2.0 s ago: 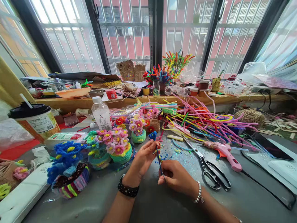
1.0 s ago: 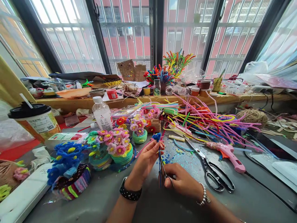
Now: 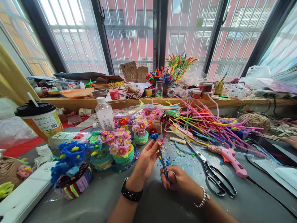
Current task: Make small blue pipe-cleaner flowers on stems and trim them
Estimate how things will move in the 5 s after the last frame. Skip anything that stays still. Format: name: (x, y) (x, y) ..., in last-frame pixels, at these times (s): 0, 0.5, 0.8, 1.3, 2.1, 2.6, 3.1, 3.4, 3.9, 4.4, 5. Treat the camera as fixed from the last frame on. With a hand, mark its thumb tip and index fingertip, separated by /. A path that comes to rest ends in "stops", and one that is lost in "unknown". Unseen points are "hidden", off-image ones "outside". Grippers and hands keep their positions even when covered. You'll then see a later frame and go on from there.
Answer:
blue pipe-cleaner flower on a stem: (155, 138) (154, 138) (156, 138) (153, 136) (154, 138) (154, 138) (154, 138) (152, 137) (154, 137) (153, 137) (164, 142)
small metal scissors: (165, 167) (166, 168) (165, 167) (164, 165) (165, 163) (164, 163) (164, 163) (164, 163) (162, 164) (168, 159) (178, 150)
left hand: (157, 143)/(158, 142) (158, 144)/(158, 145) (159, 144)/(158, 147) (155, 143)/(155, 144) (158, 144)/(156, 147) (158, 145)/(155, 147) (157, 143)/(156, 144) (156, 142)/(156, 145) (157, 143)/(156, 145) (156, 142)/(155, 145) (167, 149)/(165, 152)
right hand: (169, 171)/(166, 187) (167, 180)/(168, 185) (159, 185)/(171, 181) (160, 175)/(170, 179) (160, 176)/(170, 172) (161, 172)/(171, 172) (161, 171)/(170, 173) (160, 171)/(170, 175) (157, 175)/(168, 180) (161, 164)/(170, 173) (171, 152)/(174, 161)

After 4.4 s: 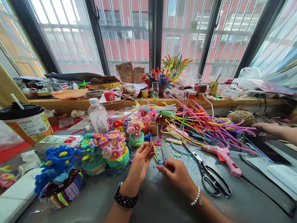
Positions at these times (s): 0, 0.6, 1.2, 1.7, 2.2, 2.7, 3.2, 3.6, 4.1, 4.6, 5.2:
blue pipe-cleaner flower on a stem: (148, 138) (160, 144) (167, 152) (179, 142) (160, 129) (162, 129) (162, 130) (162, 130) (161, 129) (162, 128) (165, 130)
small metal scissors: (164, 161) (174, 151) (176, 150) (187, 144) (185, 145) (166, 160) (169, 162) (169, 159) (167, 161) (170, 158) (169, 159)
left hand: (151, 144)/(151, 146) (163, 150)/(161, 153) (170, 159)/(168, 163) (175, 167)/(173, 171) (166, 155)/(162, 155) (165, 155)/(162, 155) (167, 158)/(163, 159) (165, 156)/(162, 157) (166, 156)/(164, 160) (165, 154)/(163, 156) (166, 155)/(163, 158)
right hand: (158, 166)/(167, 175) (167, 154)/(170, 163) (168, 155)/(167, 157) (180, 146)/(180, 148) (179, 145)/(175, 151) (166, 167)/(164, 174) (163, 169)/(176, 174) (166, 163)/(172, 174) (162, 167)/(174, 175) (164, 162)/(173, 174) (163, 162)/(176, 173)

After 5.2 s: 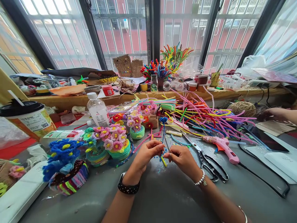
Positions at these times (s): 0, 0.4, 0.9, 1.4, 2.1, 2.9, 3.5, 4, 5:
blue pipe-cleaner flower on a stem: (163, 122) (160, 124) (168, 121) (166, 122) (150, 116) (144, 117) (129, 130) (141, 152) (151, 173)
small metal scissors: (168, 149) (169, 149) (169, 147) (166, 150) (168, 148) (162, 159) (165, 148) (182, 140) (170, 145)
left hand: (165, 146)/(163, 149) (167, 149)/(164, 151) (164, 145)/(165, 147) (163, 144)/(163, 147) (156, 138)/(157, 137) (156, 138)/(155, 138) (154, 137)/(153, 136) (168, 147)/(169, 145) (166, 146)/(166, 152)
right hand: (163, 153)/(175, 163) (163, 153)/(175, 163) (167, 152)/(169, 162) (161, 154)/(173, 164) (165, 152)/(167, 166) (159, 167)/(164, 172) (162, 152)/(167, 166) (172, 142)/(174, 147) (170, 150)/(165, 160)

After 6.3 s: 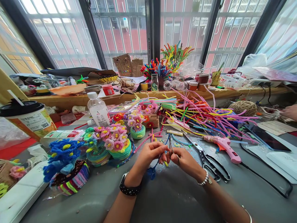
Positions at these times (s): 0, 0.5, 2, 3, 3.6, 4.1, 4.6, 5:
blue pipe-cleaner flower on a stem: (152, 172) (152, 172) (154, 168) (154, 169) (159, 165) (164, 149) (164, 144) (162, 140)
small metal scissors: (171, 149) (171, 148) (171, 146) (171, 146) (174, 143) (184, 134) (187, 137) (169, 149)
left hand: (168, 147)/(168, 152) (166, 145)/(168, 150) (166, 145)/(162, 150) (167, 145)/(163, 150) (170, 147)/(168, 152) (171, 150)/(172, 148) (166, 143)/(166, 139) (160, 137)/(163, 139)
right hand: (172, 156)/(167, 166) (165, 154)/(178, 162) (171, 152)/(169, 160) (164, 151)/(175, 162) (168, 146)/(176, 158) (179, 137)/(180, 151) (187, 133)/(179, 144) (161, 157)/(171, 161)

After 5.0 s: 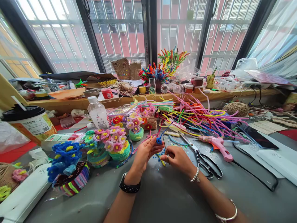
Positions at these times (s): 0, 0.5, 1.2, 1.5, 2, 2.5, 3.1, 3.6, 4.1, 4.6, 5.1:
small metal scissors: (166, 149) (165, 151) (164, 149) (165, 150) (165, 151) (164, 150) (164, 150) (164, 149) (164, 149) (166, 147) (172, 143)
left hand: (157, 138)/(160, 140) (157, 138)/(162, 141) (156, 138)/(158, 136) (160, 141)/(157, 140) stops
right hand: (158, 157)/(168, 160) (157, 159)/(170, 162) (158, 154)/(172, 161) (158, 157)/(170, 163) (158, 155)/(170, 163) (157, 158)/(168, 165) (160, 154)/(167, 167) (161, 154)/(167, 167) (162, 153)/(166, 168) (162, 151)/(169, 163) (168, 143)/(169, 157)

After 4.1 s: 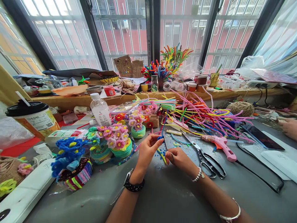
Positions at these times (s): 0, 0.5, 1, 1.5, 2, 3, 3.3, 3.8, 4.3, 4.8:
blue pipe-cleaner flower on a stem: (161, 138) (162, 139) (159, 138) (160, 136) (165, 140) (163, 140) (163, 141) (165, 143) (160, 149) (160, 150)
small metal scissors: (166, 147) (168, 145) (175, 141) (168, 146) (169, 147) (168, 147) (170, 145) (171, 142) (167, 147) (167, 148)
left hand: (163, 140)/(161, 138) (165, 141)/(163, 139) (163, 140)/(161, 136) (161, 138)/(161, 133) (167, 144)/(164, 139) (164, 142)/(161, 138) (164, 142)/(161, 139) (166, 145)/(164, 140) (162, 141)/(164, 144) (164, 143)/(164, 145)
right hand: (164, 151)/(168, 166) (165, 149)/(172, 161) (171, 141)/(171, 155) (163, 149)/(167, 163) (166, 149)/(165, 161) (163, 148)/(171, 160) (169, 149)/(166, 160) (169, 146)/(169, 157) (161, 154)/(168, 159) (161, 156)/(166, 158)

